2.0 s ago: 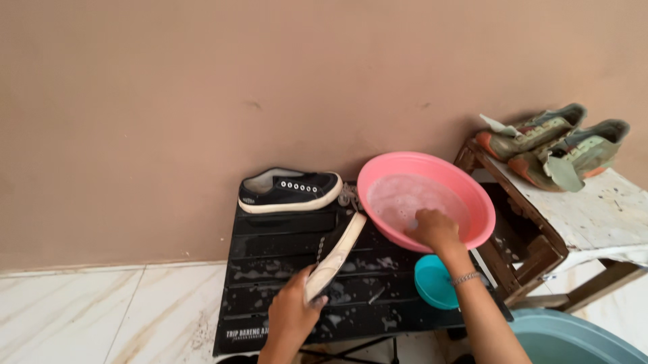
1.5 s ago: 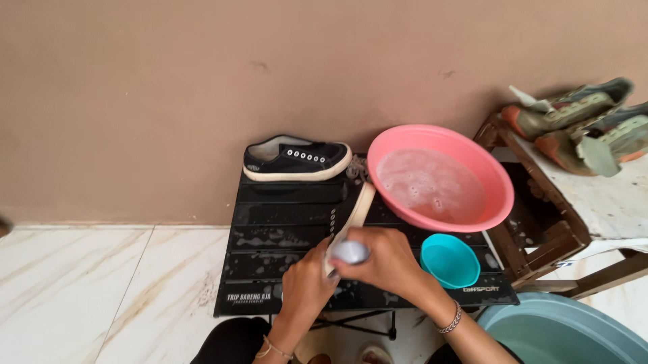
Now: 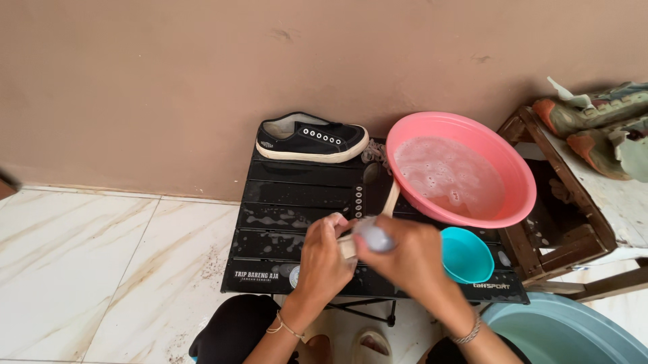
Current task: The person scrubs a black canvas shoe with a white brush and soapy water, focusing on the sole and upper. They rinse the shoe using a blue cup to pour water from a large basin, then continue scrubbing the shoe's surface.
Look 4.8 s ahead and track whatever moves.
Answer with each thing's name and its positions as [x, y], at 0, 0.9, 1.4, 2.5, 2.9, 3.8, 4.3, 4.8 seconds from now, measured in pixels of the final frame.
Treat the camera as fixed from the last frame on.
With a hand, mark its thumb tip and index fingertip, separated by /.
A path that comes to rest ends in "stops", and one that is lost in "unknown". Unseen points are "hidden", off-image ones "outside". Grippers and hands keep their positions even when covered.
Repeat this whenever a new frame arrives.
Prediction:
black canvas shoe: [367, 207] [364, 209] [363, 211] [358, 210] [355, 207] [337, 229] [339, 234] [342, 231]
white scrub brush: [373, 237] [381, 232] [386, 212] [365, 223] [361, 234] [449, 196] [384, 221] [354, 245]
left hand: [352, 247]/[340, 221] [343, 257]/[342, 223] [336, 259]/[347, 231] [313, 258]/[328, 241] [310, 256]/[327, 236] [339, 250]/[325, 225] [338, 252]/[331, 234] [339, 258]/[332, 245]
right hand: [357, 236]/[366, 231] [365, 243]/[377, 233] [373, 215]/[385, 218] [351, 228]/[367, 236] [347, 236]/[367, 238] [437, 194]/[451, 200] [379, 227]/[389, 224] [345, 261]/[353, 252]

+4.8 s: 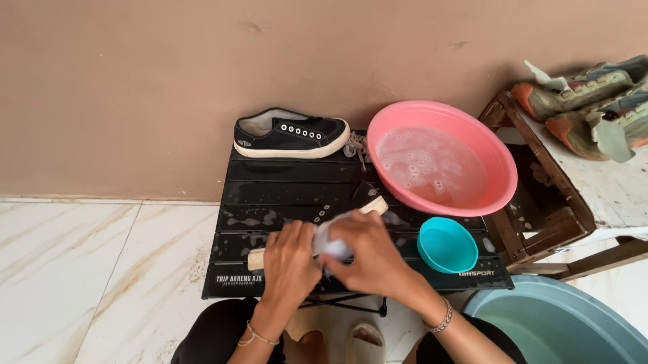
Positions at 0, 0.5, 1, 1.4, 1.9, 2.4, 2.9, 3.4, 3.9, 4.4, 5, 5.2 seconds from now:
black canvas shoe: [322, 229] [322, 230] [324, 230] [320, 221] [336, 232] [335, 237] [333, 233] [327, 236] [324, 238] stops
white scrub brush: [332, 244] [351, 233] [367, 214] [388, 196] [428, 181] [364, 216] [332, 261] [350, 231] [328, 246] [317, 269] [341, 230] [362, 221]
left hand: [321, 256]/[311, 244] [307, 252]/[313, 238] [308, 253]/[315, 243] [319, 245]/[324, 240] [346, 255]/[340, 236] [335, 233]/[336, 228] [326, 229]/[337, 222] [324, 231]/[331, 225] [318, 231]/[327, 225] [317, 233]/[327, 226] [315, 234]/[324, 240] [308, 235]/[321, 228]
right hand: [324, 260]/[332, 251] [347, 241]/[345, 236] [358, 215]/[368, 209] [374, 199]/[388, 191] [413, 181]/[425, 177] [357, 225]/[366, 210] [321, 271]/[329, 258] [345, 239]/[353, 229] [314, 256]/[326, 246] [307, 284]/[315, 269] [333, 239]/[344, 230] [351, 227]/[365, 219]

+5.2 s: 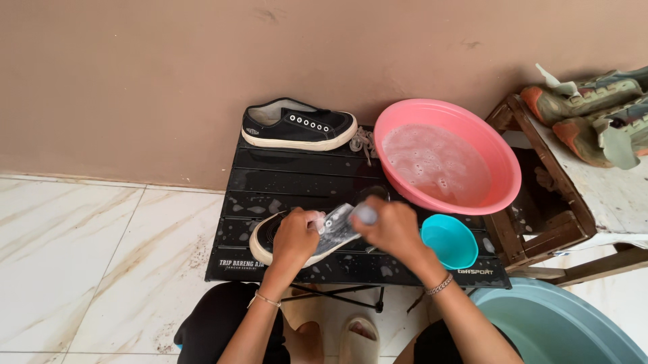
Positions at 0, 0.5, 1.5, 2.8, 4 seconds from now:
white scrub brush: [364, 214] [343, 218] [376, 199] [367, 211] [368, 199]
left hand: [311, 226]/[324, 219] [312, 229]/[320, 226] [326, 250]/[342, 248] [336, 217]/[319, 214] [308, 207]/[305, 194]
right hand: [354, 220]/[368, 213] [332, 225]/[344, 218] [363, 203]/[377, 197] [356, 212]/[369, 211] [358, 207]/[369, 197]

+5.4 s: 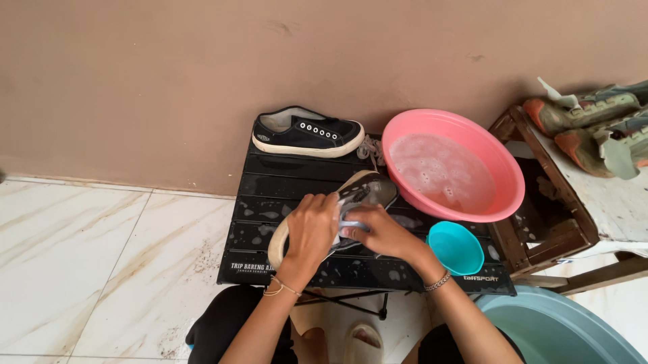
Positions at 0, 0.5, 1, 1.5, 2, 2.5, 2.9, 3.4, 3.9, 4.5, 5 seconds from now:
black canvas shoe: [332, 218] [329, 220] [335, 225] [334, 223] [334, 222] [341, 229] [337, 224] stops
white scrub brush: [351, 226] [358, 231] [364, 232] [365, 217] [372, 218] [444, 188] [366, 231] [361, 226] [365, 216] [365, 210] [355, 229]
left hand: [333, 206]/[336, 199] [349, 214]/[344, 208] [357, 220]/[349, 213] [354, 213]/[347, 214] [352, 211]/[343, 208] [369, 231]/[360, 223] [360, 219]/[350, 214] [355, 217]/[347, 215] [357, 215]/[348, 215] [356, 210]/[347, 214] [352, 209]/[343, 215]
right hand: [344, 231]/[344, 231] [347, 242]/[351, 229] [357, 228]/[369, 229] [358, 228]/[371, 225] [361, 229]/[370, 218] [428, 193]/[444, 184] [358, 244]/[365, 233] [348, 232]/[354, 225] [359, 226]/[373, 223] [358, 219]/[371, 214] [337, 240]/[346, 232]

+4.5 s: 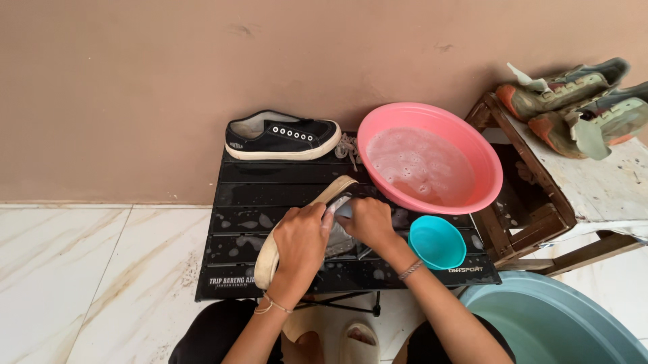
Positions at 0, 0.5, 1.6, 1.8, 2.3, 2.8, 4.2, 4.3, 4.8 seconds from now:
white scrub brush: [344, 210] [335, 231] [342, 229] [342, 219] [340, 229] [347, 211] [348, 207] [338, 212] [332, 238]
left hand: [331, 213]/[322, 218] [328, 212]/[319, 218] [328, 215]/[318, 221] [331, 214]/[322, 219] [329, 215]/[321, 219] [329, 216]/[322, 216] [317, 205]/[312, 200] [322, 207]/[314, 207] [319, 206]/[315, 206]
right hand: [338, 221]/[350, 214] [317, 244]/[326, 234] [325, 242]/[330, 235] [335, 230]/[345, 222] [324, 240]/[332, 236] [343, 218]/[357, 210] [346, 232]/[342, 229] [333, 244]/[328, 243] [323, 244]/[319, 247]

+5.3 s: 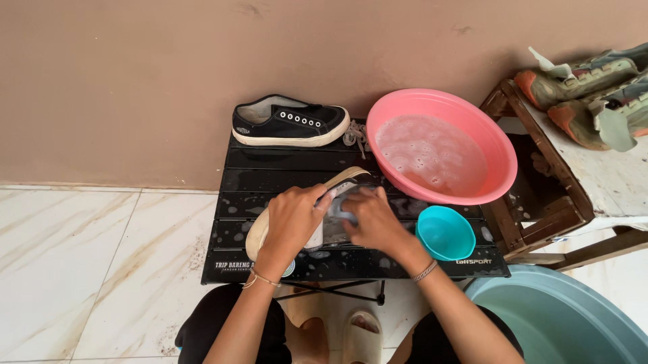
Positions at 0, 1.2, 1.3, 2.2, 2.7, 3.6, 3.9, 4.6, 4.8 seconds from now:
white scrub brush: [344, 209] [340, 205] [337, 217] [349, 202] [348, 191] [332, 204] [347, 191] [347, 203] [350, 197]
right hand: [345, 224]/[346, 222] [331, 231]/[328, 225] [332, 235]/[330, 230] [348, 220]/[347, 212] [341, 217]/[341, 211] [322, 227]/[325, 219] [336, 211]/[339, 206] [340, 226]/[338, 220] [336, 227]/[329, 221]

